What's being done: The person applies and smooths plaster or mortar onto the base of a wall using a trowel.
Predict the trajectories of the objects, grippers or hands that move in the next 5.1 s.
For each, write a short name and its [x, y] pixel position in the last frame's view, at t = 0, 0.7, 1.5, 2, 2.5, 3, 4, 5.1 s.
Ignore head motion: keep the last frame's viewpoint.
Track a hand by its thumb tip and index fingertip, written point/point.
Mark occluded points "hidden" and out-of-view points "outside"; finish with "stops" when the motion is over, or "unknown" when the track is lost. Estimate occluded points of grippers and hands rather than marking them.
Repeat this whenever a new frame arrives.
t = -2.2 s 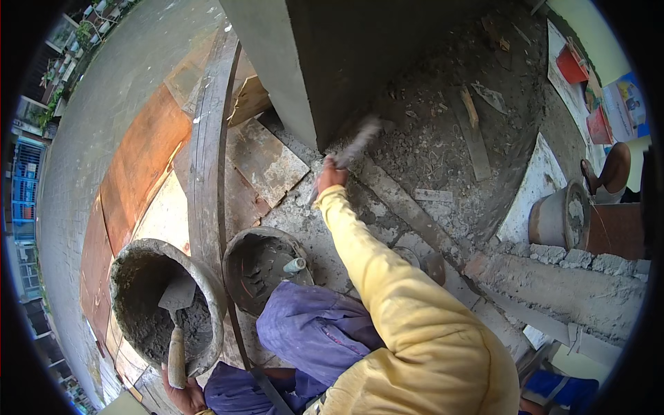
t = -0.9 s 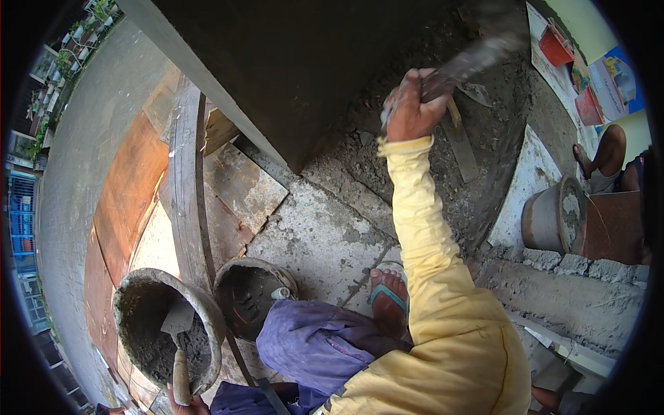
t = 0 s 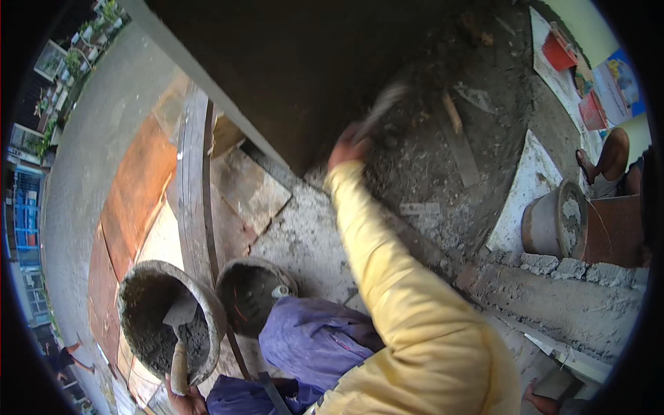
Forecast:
cement-stained hatchet: [376, 114] [478, 76] [400, 122] [355, 128] [409, 104] [362, 128] [391, 130] [380, 138]
mortar bucket with trowel: [171, 323] [174, 314] [172, 316] [170, 314] [174, 315] stops
left hand: [184, 382]/[171, 367] [179, 375]/[169, 362] [181, 379]/[172, 365] [179, 377]/[170, 364] [171, 374]/[172, 364] [181, 375]/[171, 362] [188, 374]/[172, 360] [166, 368]/[173, 364]
right hand: [360, 121]/[359, 125] [430, 92]/[432, 92] [375, 148]/[378, 151] [330, 154]/[327, 161] [381, 128]/[380, 130] [338, 156]/[338, 164] [371, 148]/[372, 157] [337, 152]/[340, 161]

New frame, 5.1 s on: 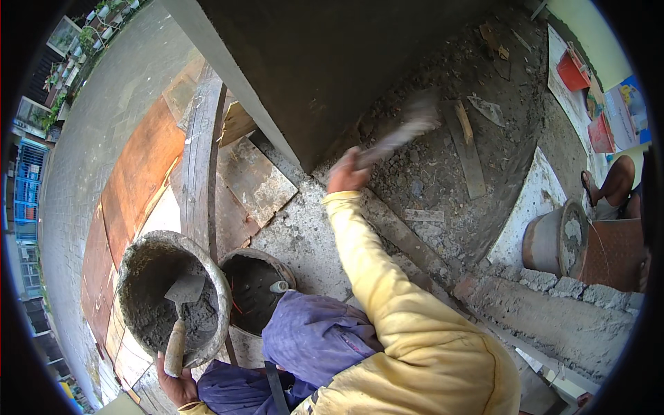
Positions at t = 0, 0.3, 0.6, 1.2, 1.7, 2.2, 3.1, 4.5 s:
cement-stained hatchet: [392, 141] [384, 139] [407, 130] [460, 101] [374, 152] [352, 159] [360, 151] [360, 152]
left hand: [156, 354]/[163, 350] [183, 367]/[163, 351] [180, 364]/[161, 351] [177, 366]/[162, 351] [181, 366]/[165, 352] [166, 358]/[164, 352] [155, 352]/[162, 349] [156, 356]/[162, 351]
right hand: [348, 151]/[350, 160] [356, 153]/[352, 162] [360, 134]/[360, 144] [415, 112]/[407, 119] [354, 171]/[356, 179] [356, 155]/[363, 164] [335, 166]/[334, 180] [333, 160]/[330, 171]

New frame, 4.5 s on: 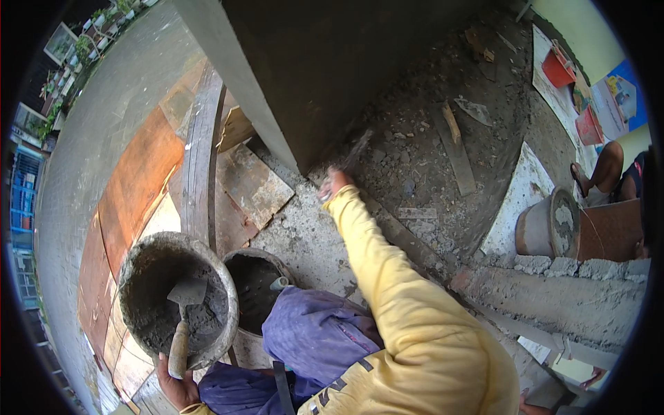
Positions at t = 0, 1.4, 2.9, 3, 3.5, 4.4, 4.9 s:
cement-stained hatchet: [353, 155] [367, 144] [393, 145] [394, 148] [376, 160] [334, 167] [334, 166]
right hand: [327, 163]/[324, 173] [343, 158]/[347, 172] [347, 155]/[341, 169] [347, 155]/[342, 170] [334, 168]/[330, 182] [308, 176]/[305, 192] [307, 178]/[303, 188]

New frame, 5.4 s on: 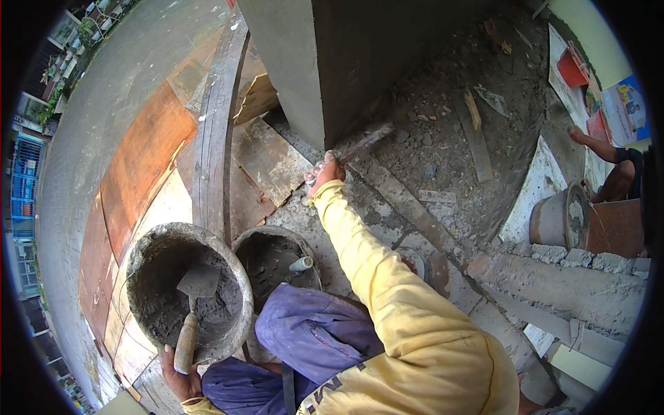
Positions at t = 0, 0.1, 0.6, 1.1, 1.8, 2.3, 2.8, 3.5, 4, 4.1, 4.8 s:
cement-stained hatchet: [361, 145] [373, 150] [372, 147] [384, 148] [362, 140] [363, 144] [431, 170] [446, 177] [358, 190] [368, 181] [370, 183]
left hand: [163, 348]/[168, 345] [163, 349]/[168, 345] [162, 349]/[167, 343] [163, 348]/[168, 345] [182, 357]/[166, 343] [190, 360]/[167, 345] [171, 349]/[173, 342] stops
right hand: [330, 152]/[326, 165] [335, 155]/[331, 169] [332, 155]/[326, 171] [342, 152]/[336, 162] [333, 148]/[331, 161] [340, 166]/[337, 177] [421, 194]/[420, 200] [433, 201]/[437, 210] [393, 199]/[398, 188] [399, 196]/[404, 186] [397, 189]/[404, 186]

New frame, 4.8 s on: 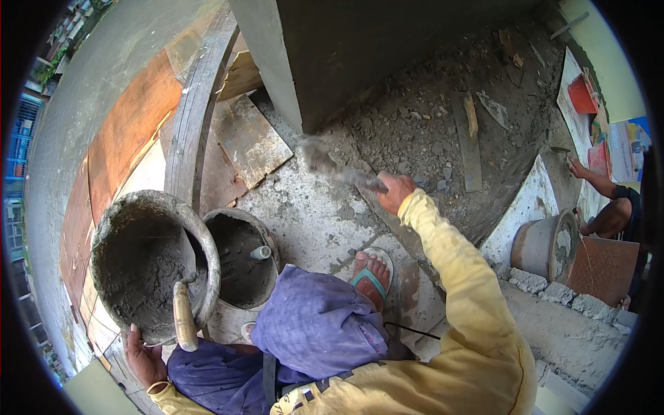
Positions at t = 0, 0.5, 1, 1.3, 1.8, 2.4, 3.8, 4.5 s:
cement-stained hatchet: [349, 175] [385, 145] [407, 150] [363, 152] [394, 133] [391, 132] [401, 121] [405, 120]
right hand: [376, 186]/[385, 184] [388, 180]/[395, 181] [403, 178]/[410, 186] [386, 170]/[394, 167] [386, 160]/[387, 170] [367, 146]/[369, 152] [362, 119]/[356, 137] [363, 108]/[354, 126]

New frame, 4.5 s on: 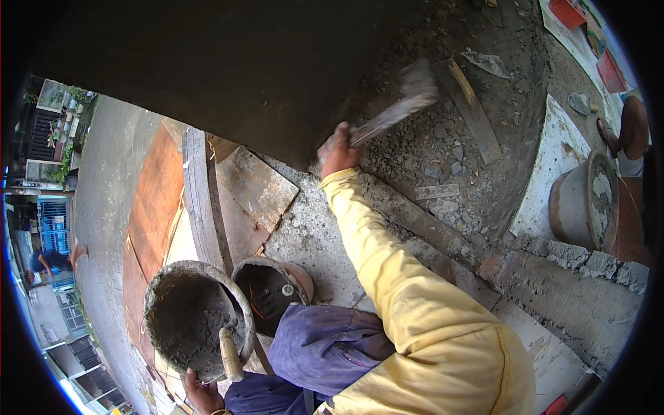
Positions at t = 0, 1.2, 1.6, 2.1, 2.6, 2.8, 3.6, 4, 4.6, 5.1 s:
cement-stained hatchet: [385, 120] [357, 121] [383, 113] [383, 118] [370, 128] [362, 131] [377, 117] [399, 126] [388, 124] [444, 92]
right hand: [337, 126]/[337, 146] [337, 131]/[340, 147] [345, 126]/[345, 145] [345, 139]/[344, 162] [334, 148]/[333, 165] [344, 151]/[344, 164] [370, 144]/[381, 149] [388, 152]/[400, 155] [399, 151]/[410, 153] [405, 133]/[406, 143]

